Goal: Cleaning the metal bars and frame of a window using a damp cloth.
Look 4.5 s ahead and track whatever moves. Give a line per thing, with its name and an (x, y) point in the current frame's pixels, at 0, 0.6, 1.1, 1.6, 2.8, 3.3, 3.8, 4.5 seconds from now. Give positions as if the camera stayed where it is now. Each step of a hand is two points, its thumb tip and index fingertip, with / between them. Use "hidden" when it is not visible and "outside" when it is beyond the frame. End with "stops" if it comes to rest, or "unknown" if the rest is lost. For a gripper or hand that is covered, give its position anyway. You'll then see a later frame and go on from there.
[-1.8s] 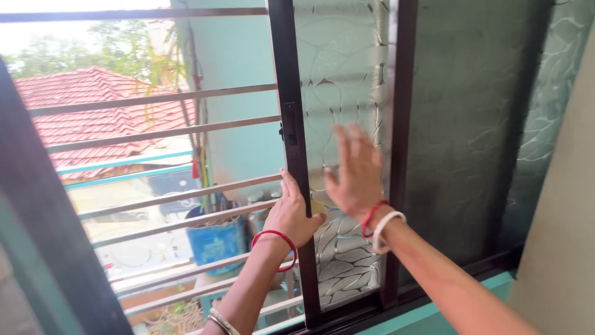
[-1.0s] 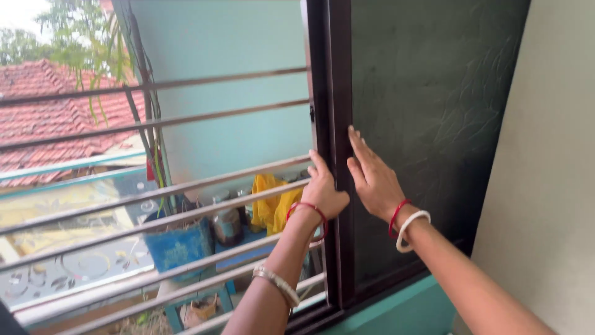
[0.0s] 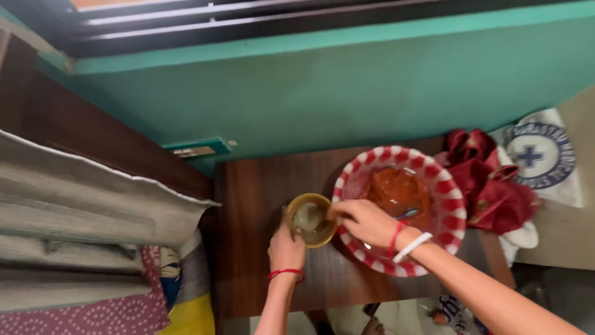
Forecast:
small whitish cloth: (308, 219) (316, 224) (314, 220) (310, 224) (307, 203) (305, 194) (325, 104) outside
left hand: (297, 230)/(287, 219) (299, 216)/(299, 194) (299, 215)/(299, 196) (295, 220)/(297, 200) (286, 218)/(290, 216) (287, 218)/(282, 215) (270, 135)/(275, 138) outside
right hand: (341, 221)/(331, 216) (312, 230)/(310, 225) (321, 239)/(309, 233) (314, 241)/(302, 231) (302, 205)/(304, 198) (305, 205)/(304, 178) unknown

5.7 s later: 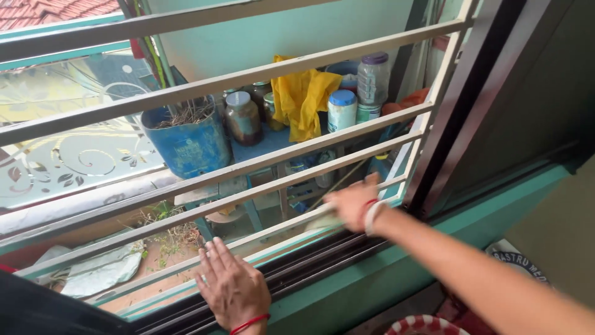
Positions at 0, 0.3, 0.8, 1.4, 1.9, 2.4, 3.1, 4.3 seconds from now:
small whitish cloth: (325, 220) (349, 209) (309, 220) (147, 269) (271, 225) (209, 243) (176, 267) (288, 238)
left hand: (239, 260)/(213, 240) (242, 259)/(217, 239) (36, 236)/outside (21, 197)/(13, 148) (23, 213)/(9, 176) (32, 213)/(21, 188) (29, 225)/(33, 207) (69, 230)/(49, 222)
right hand: (342, 214)/(332, 205) (363, 209)/(358, 193) (304, 215)/(308, 213) (124, 266)/(127, 271) (267, 213)/(261, 214) (221, 239)/(208, 232) (206, 267)/(184, 269) (300, 235)/(294, 239)

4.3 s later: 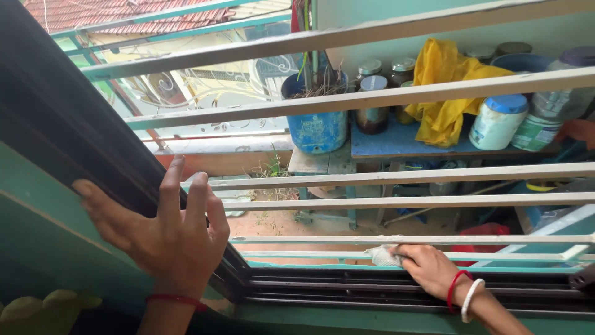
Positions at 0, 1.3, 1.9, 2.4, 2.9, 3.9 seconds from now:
small whitish cloth: (384, 255) (463, 266) (438, 251) hidden hidden hidden
left hand: (206, 199)/(194, 188) (351, 240)/(340, 223) (350, 238)/(342, 228) (345, 242)/(342, 239) (344, 239)/(339, 243) (338, 234)/(339, 244)
right hand: (400, 258)/(391, 258) (474, 265)/(463, 252) (413, 270)/(420, 270) (464, 256)/(479, 269) (434, 274)/(441, 274) (441, 282)/(447, 283)

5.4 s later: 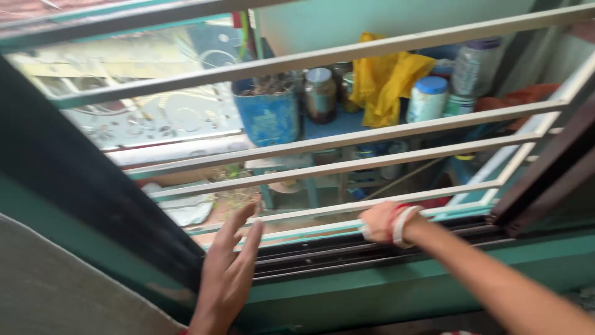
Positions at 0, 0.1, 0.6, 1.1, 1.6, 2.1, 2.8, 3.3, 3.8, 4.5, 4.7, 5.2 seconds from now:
small whitish cloth: hidden (307, 241) (309, 229) (324, 214) (371, 204) (414, 194) (402, 202) (420, 193) (405, 194) (386, 196) (333, 206) (439, 182)
left hand: (258, 224)/(253, 207) (222, 234)/(218, 213) (197, 254)/(195, 238) (232, 207)/(231, 193) (277, 208)/(270, 179) (302, 210)/(305, 160) (314, 212)/(311, 165) (375, 159)/(348, 179) (364, 160)/(335, 168) (361, 153)/(333, 164) (357, 151)/(330, 161) (356, 147)/(332, 158)
right hand: (369, 232)/(374, 229) (312, 235)/(318, 234) (318, 227)/(312, 225) (335, 214)/(322, 210) (251, 231)/(250, 225) (421, 197)/(412, 194) (408, 204)/(404, 192) (419, 201)/(420, 183) (302, 223)/(307, 218) (395, 212)/(395, 203) (305, 217)/(307, 215) (427, 196)/(419, 182)

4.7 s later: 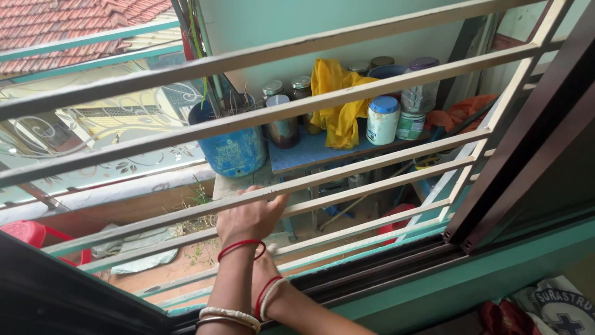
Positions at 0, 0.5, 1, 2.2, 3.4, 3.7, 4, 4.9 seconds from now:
small whitish cloth: (271, 249) (383, 215) (320, 237) (404, 168) (165, 235) (364, 191) (309, 207) (130, 259)
left hand: (288, 189)/(262, 199) (285, 185)/(262, 196) (285, 185)/(266, 190) (259, 181)/(251, 186) (252, 189)/(244, 191) (243, 188)/(241, 191) (245, 191)/(243, 186) outside
right hand: (235, 267)/(239, 264) (372, 231)/(364, 214) (339, 249)/(314, 236) (383, 192)/(380, 163) (206, 243)/(209, 219) (367, 190)/(356, 174) (216, 235)/(213, 216) (128, 255)/(116, 247)

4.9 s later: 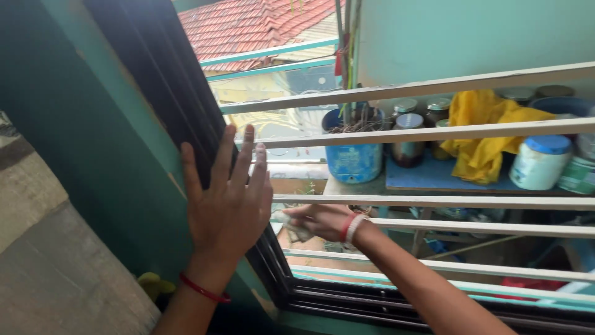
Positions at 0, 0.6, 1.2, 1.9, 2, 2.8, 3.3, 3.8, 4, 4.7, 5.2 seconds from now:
small whitish cloth: (292, 226) (378, 215) (313, 207) (447, 212) (447, 193) (450, 193) (451, 192) (326, 189) (291, 188) (425, 194) (528, 199)
left hand: (266, 175)/(259, 153) (265, 162)/(259, 152) (263, 165)/(257, 153) (255, 174)/(249, 163) (256, 175)/(250, 163) (260, 159)/(255, 151) (253, 158)/(249, 157) (250, 157)/(245, 157) (247, 157)/(242, 158) (252, 157)/(247, 157) (247, 174)/(240, 171)
right hand: (294, 223)/(283, 214) (386, 216)/(378, 207) (322, 220)/(304, 208) (478, 222)/(458, 200) (473, 208)/(460, 181) (288, 191)/(290, 188) (458, 194)/(454, 187) (267, 199)/(264, 196) (303, 191)/(301, 182) (293, 207)/(287, 180) (532, 202)/(522, 189)

